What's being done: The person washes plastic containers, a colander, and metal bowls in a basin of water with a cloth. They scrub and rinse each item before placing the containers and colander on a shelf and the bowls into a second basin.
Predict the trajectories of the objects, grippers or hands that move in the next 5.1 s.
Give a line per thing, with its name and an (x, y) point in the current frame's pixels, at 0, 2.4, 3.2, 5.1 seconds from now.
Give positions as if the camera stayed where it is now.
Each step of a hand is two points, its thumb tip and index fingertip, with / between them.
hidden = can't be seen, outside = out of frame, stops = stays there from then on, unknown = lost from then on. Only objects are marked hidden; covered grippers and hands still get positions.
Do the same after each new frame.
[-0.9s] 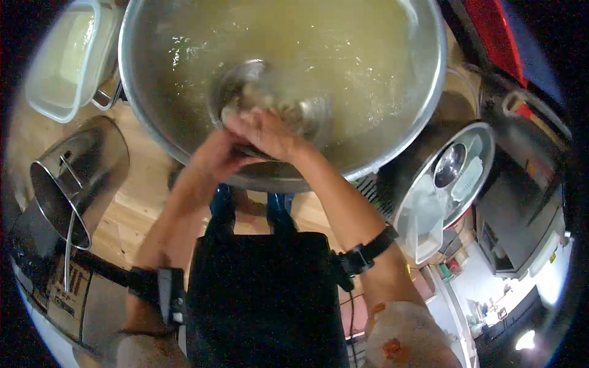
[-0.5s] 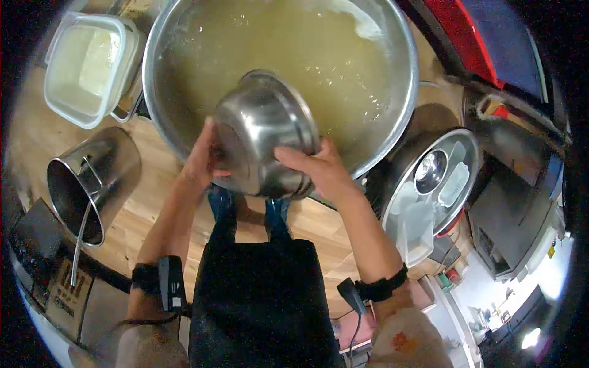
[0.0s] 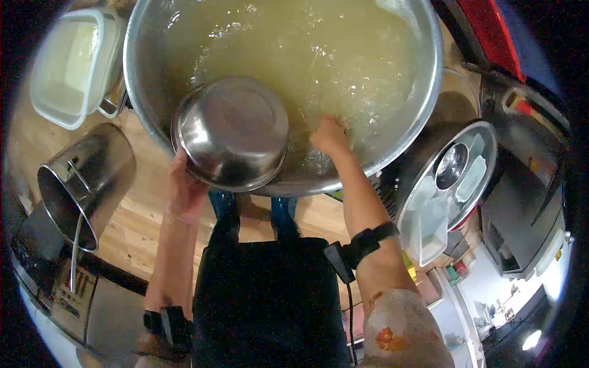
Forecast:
large steel bowl: (230, 133) (433, 207) stops
beige dishcloth: hidden (309, 160) (305, 163) (347, 142)
white plastic tub: (68, 68) (68, 68) (78, 60) (284, 106)
left hand: (179, 148)/(200, 137) (299, 112)/(300, 101) (99, 100)/(91, 98) (215, 96)/(207, 93)
right hand: (318, 128)/(324, 117) (304, 169)/(308, 157) (303, 166)/(308, 154) (358, 154)/(369, 132)

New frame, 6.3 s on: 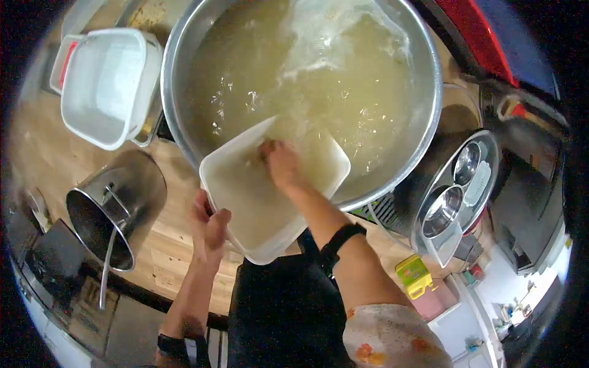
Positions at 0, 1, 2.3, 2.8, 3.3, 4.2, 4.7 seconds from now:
beige dishcloth: (270, 152) (270, 170) (323, 120) (256, 94) (308, 115) (329, 159) (324, 165)
white plastic tub: (271, 189) (178, 190) (299, 164) (306, 175) (272, 179) (307, 151) (351, 112)
left hand: (225, 211)/(222, 190) (209, 193)/(204, 199) (240, 158)/(242, 152) (216, 167)/(218, 156) (226, 177)/(222, 176) (235, 166)/(231, 167) (260, 154)/(256, 153)
right hand: (270, 167)/(273, 146) (275, 170)/(281, 162) (304, 133)/(307, 115) (242, 121)/(244, 97) (307, 120)/(313, 101) (328, 157)/(328, 167) (328, 174)/(334, 175)

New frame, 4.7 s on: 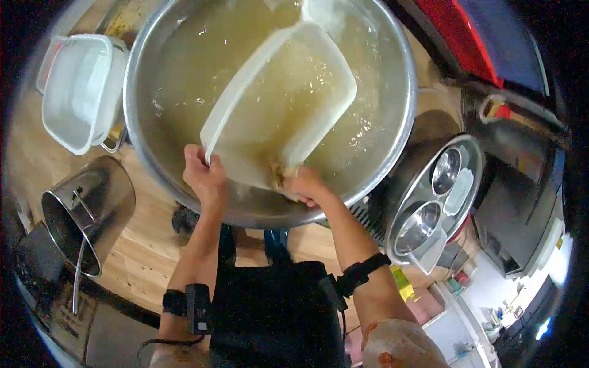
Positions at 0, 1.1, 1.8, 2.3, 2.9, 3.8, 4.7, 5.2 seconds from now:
beige dishcloth: (283, 175) (247, 160) (257, 116) (302, 205) (291, 159) (278, 179) hidden hidden
white plastic tub: (279, 109) (252, 113) (216, 144) (232, 185) (194, 165) (173, 157) (434, 309) (375, 335)
left hand: (210, 162)/(205, 161) (179, 152)/(188, 151) (172, 190)/(164, 185) (176, 248)/(177, 247) (132, 202)/(140, 202) (103, 220)/(116, 204) (407, 336)/(401, 332) (417, 270)/(425, 263)
right hand: (287, 184)/(294, 185) (252, 180)/(253, 166) (258, 126)/(260, 108) (293, 227)/(286, 214) (298, 157)/(299, 148) (282, 188)/(293, 180) (427, 309)/(423, 302) (363, 357)/(361, 356)

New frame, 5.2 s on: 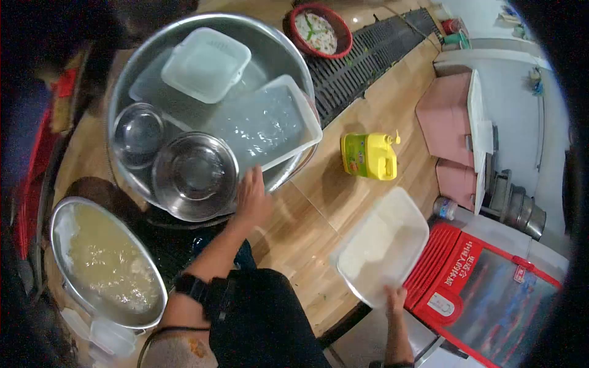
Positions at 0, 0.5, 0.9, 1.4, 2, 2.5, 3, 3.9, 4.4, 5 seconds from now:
white plastic tub: (382, 247) (337, 309) (339, 301) (353, 201) (262, 98) (254, 95) (254, 103) outside (372, 19) outside
white plastic tub: (262, 127) (252, 123) (279, 112) (183, 132) (121, 227) (118, 223) (76, 180) hidden outside outside
left hand: (262, 187)/(260, 168) (263, 163)/(258, 153) (279, 142)/(278, 134) (108, 159)/(126, 148) (90, 291)/(99, 270) (112, 289)/(104, 283) (87, 249)/(78, 231) unknown
right hand: (386, 289)/(385, 288) (342, 340)/(342, 339) (346, 334)/(345, 334) (384, 258)/(390, 250) (297, 112)/(300, 97) (256, 130)/(255, 131) (291, 118)/(299, 121) (515, 51)/(509, 40) (490, 82)/(482, 86) unknown

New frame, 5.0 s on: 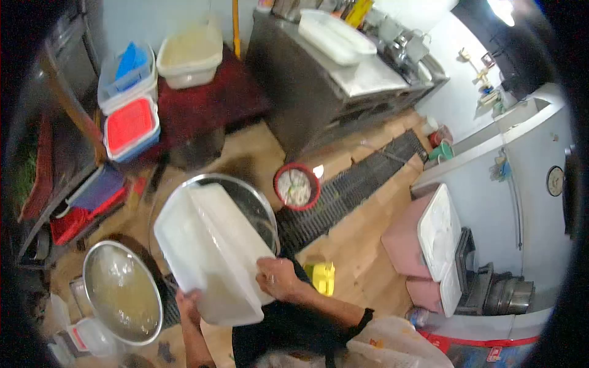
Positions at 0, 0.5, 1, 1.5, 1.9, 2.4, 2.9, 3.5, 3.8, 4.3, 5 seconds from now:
white plastic tub: (235, 241) (219, 192) (202, 187) (204, 195) (182, 155) (207, 24) (196, 50) (198, 44) stops
white plastic tub: (207, 255) (202, 208) (187, 203) (193, 209) (168, 165) (200, 13) (194, 37) stops
blue plastic basket: (130, 63) (130, 63) (130, 63) (130, 63) (130, 63) (130, 63) (130, 63) (130, 63) (130, 63) (131, 60) (198, 98)
left hand: (196, 294)/(192, 281) (204, 249)/(192, 245) (204, 216)/(197, 222) (205, 225)/(203, 229) (177, 197)/(162, 204) (174, 24)/(172, 25) (160, 49)/(162, 48) (185, 44)/(180, 41) (144, 58)/(140, 56) (132, 59)/(123, 62) (213, 119)/(210, 109)
right hand: (260, 276)/(264, 272) (247, 192)/(254, 190) (202, 31)/(213, 25) (212, 42)/(214, 42) (222, 42)/(226, 39) (248, 41)/(249, 39) (305, 122)/(302, 114) (285, 124)/(282, 126) (249, 95)/(244, 89) (232, 104)/(231, 93) (233, 109)/(231, 97)

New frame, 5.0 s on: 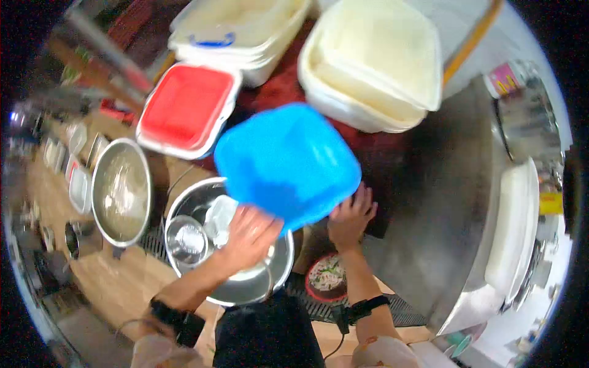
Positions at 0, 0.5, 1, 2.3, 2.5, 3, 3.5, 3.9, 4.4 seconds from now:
blue plastic basket: (287, 167) (249, 159) stops
white plastic colander: (221, 219) (221, 219) (228, 225) (171, 247) (156, 237) (126, 221) (173, 117) (201, 140) (188, 141)
nested red and pink baskets: (186, 106) (186, 106) (186, 106) (186, 106) (180, 103) (157, 87) (241, 126) (251, 138) (184, 135)
left hand: (271, 235)/(278, 221) (217, 276)/(216, 271) (228, 241)/(230, 243) (172, 275)/(171, 274) (158, 268)/(157, 263) (126, 252)/(128, 245) (158, 144)/(143, 142) (184, 159)/(154, 148) (182, 176)/(176, 167)
right hand: (336, 203)/(349, 184) (284, 235)/(290, 219) (241, 229)/(250, 219) (189, 199)/(183, 180) (168, 145)/(174, 128) (139, 147)/(145, 127) (216, 190)/(239, 171) (241, 187)/(254, 167) (250, 225)/(254, 197)

